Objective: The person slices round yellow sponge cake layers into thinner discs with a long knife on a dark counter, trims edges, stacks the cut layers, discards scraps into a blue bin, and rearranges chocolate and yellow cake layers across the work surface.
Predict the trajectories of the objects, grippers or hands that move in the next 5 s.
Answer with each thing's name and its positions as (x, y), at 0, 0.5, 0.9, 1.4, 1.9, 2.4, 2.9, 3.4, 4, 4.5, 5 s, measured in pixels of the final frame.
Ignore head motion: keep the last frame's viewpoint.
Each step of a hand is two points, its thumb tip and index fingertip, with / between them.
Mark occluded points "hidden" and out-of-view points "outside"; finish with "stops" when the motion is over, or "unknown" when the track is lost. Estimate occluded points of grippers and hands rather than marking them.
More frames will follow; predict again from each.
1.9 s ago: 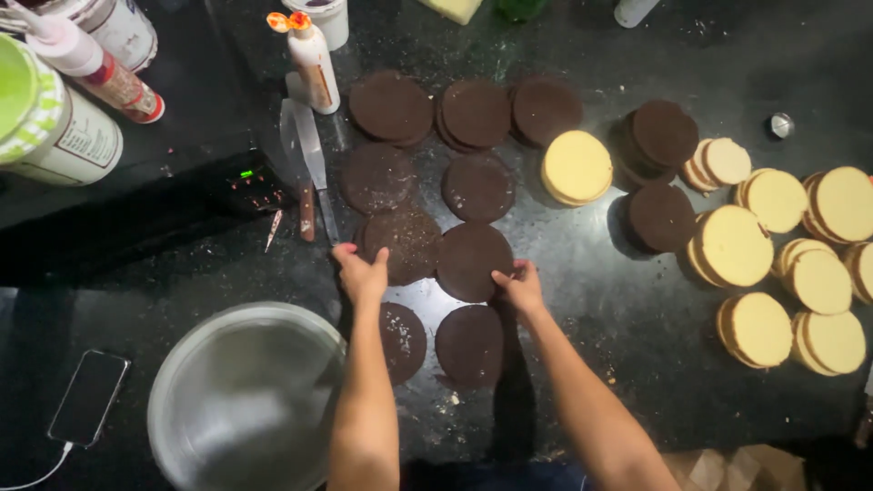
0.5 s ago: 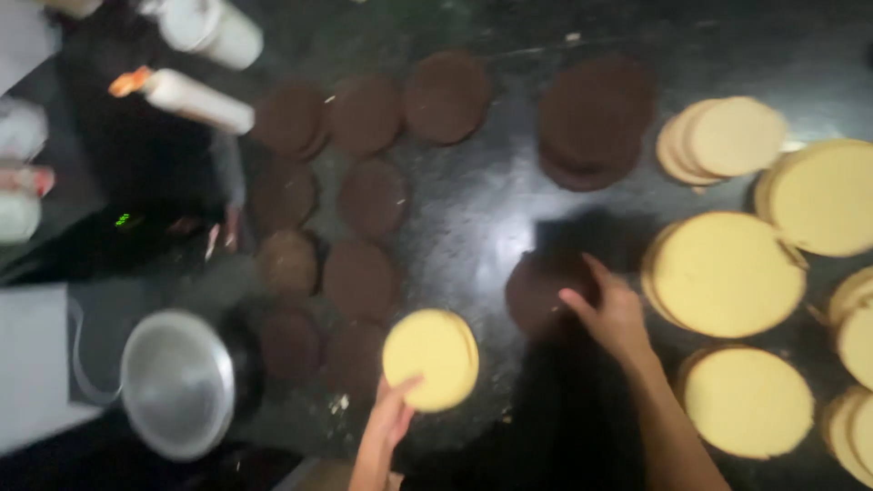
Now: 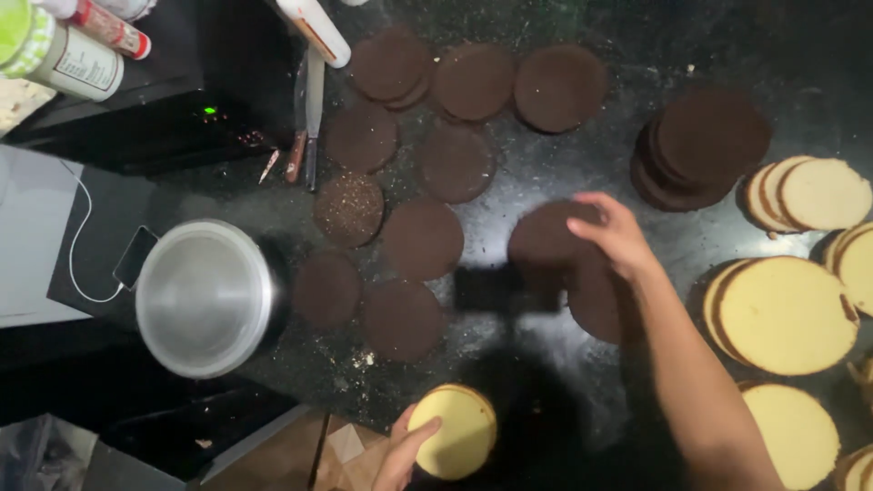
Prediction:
chocolate cake layer stack: (559, 245) (578, 254) (618, 271) (618, 271) (618, 271) (618, 271) (618, 271) (618, 271) (636, 281) (633, 276) (502, 254)
chocolate cake layer stack: (561, 87) (561, 87) (561, 87) (560, 89) (554, 140) (529, 207) (552, 98) stops
glossy chocolate cake disc: hidden hidden hidden hidden hidden (512, 250) (512, 250) (522, 198) (535, 180) stops
right hand: (571, 226)/(573, 201) (599, 239)/(599, 219) (582, 132)/(604, 107) (572, 84)/(600, 70) (573, 150)/(591, 131) (541, 186)/(543, 169) (536, 196)/(555, 171) (545, 234)/(533, 217) (632, 259)/(660, 236) (635, 260)/(662, 229) (524, 250)/(541, 229)

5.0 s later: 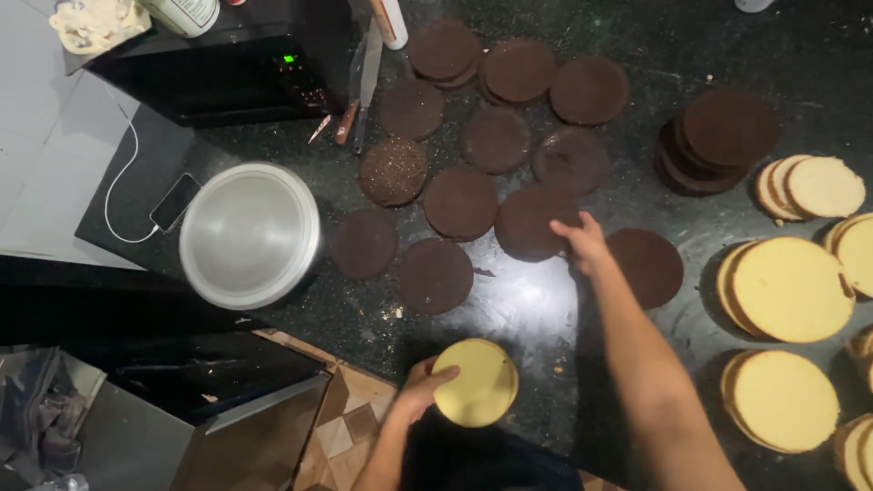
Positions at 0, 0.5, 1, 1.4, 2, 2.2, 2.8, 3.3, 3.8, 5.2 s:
small yellow cake layer stack: (473, 382) (484, 393) (512, 407) (504, 406) (499, 401) (496, 400) (504, 398) (510, 396) (509, 396) (449, 395)
chocolate cake disc with white flecks: (641, 269) (622, 272) (505, 298) stops
dark chocolate cake layer stack: (728, 127) (728, 127) (728, 127) (728, 127) (715, 126) (713, 134) (678, 213) (630, 259) (614, 268) (614, 268)
left hand: (457, 369)/(459, 361) (467, 380)/(468, 368) (503, 397)/(498, 376) (488, 381)/(491, 380) (480, 375)/(483, 380) (478, 373)/(482, 380) (485, 371)/(488, 376) (493, 370)/(487, 375) (490, 373)/(487, 375) (427, 374)/(434, 376)
right hand: (557, 219)/(571, 205) (628, 266)/(644, 249) (523, 344)/(510, 325) (689, 209)/(700, 201) (730, 125)/(746, 129) (714, 148)/(734, 140) (684, 217)/(715, 204) (651, 263)/(662, 253) (678, 218)/(718, 222) (718, 161)/(745, 165)

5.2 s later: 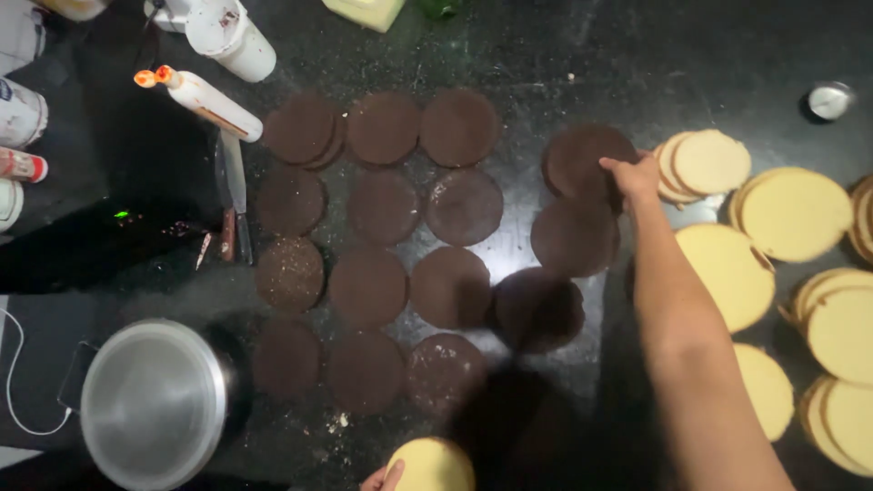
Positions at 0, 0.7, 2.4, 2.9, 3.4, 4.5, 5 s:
small yellow cake layer stack: (430, 469) (422, 490) outside (418, 488) (416, 484) (426, 465) (433, 463)
dark chocolate cake layer stack: (536, 310) (536, 310) (536, 310) (536, 310) (536, 310) (524, 247) (521, 244)
dark chocolate cake layer stack: (591, 162) (573, 161) (573, 161) (542, 107) (527, 102) stops
glossy chocolate cake disc: (574, 236) (571, 245) (533, 183) stops
left hand: (401, 457)/(409, 454) (395, 478)/(401, 474) outside unknown
right hand: (606, 155)/(635, 148) (584, 213)/(612, 196) (555, 153)/(558, 133) (557, 113)/(573, 89) (567, 152)/(586, 129) (555, 263)/(558, 253) (533, 434)/(539, 435)

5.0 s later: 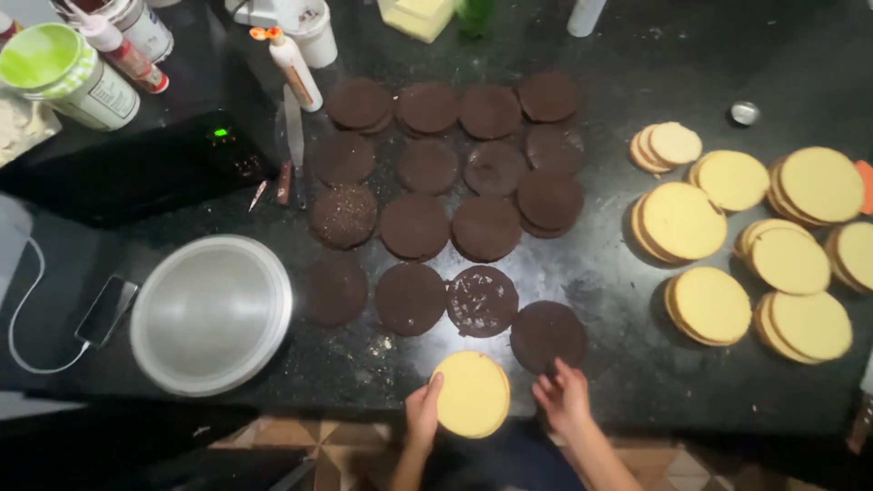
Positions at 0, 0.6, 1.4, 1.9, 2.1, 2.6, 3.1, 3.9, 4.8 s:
small yellow cake layer stack: (471, 393) (466, 391) (435, 382) (335, 368) stops
yellow cake disc with brown specks: hidden hidden (496, 383) (435, 379) (412, 377) (402, 377) stops
yellow cake layer stack: (709, 306) (709, 306) (709, 306) (709, 306) (709, 306) (709, 306) (688, 306) (477, 373) (482, 365)
yellow cake disc with golden underside: hidden hidden hidden hidden hidden hidden hidden (679, 310) (566, 372)
dark chocolate cake disc: (548, 337) (553, 273) (555, 267) stops
left hand: (438, 375)/(450, 387) (451, 387)/(453, 375) (419, 382)/(392, 363) (311, 380)/(293, 362) (314, 373)/(295, 357) (380, 381)/(360, 368) (657, 328)/(632, 304) (454, 362)/(441, 351) (563, 332)/(556, 313)
right hand: (559, 362)/(562, 367) (571, 306)/(570, 300) (519, 378)/(521, 358) (451, 415)/(441, 403) (425, 422)/(409, 414) (605, 353)/(614, 338) (708, 319)/(728, 315) (691, 317)/(706, 313) (632, 382)/(608, 353)

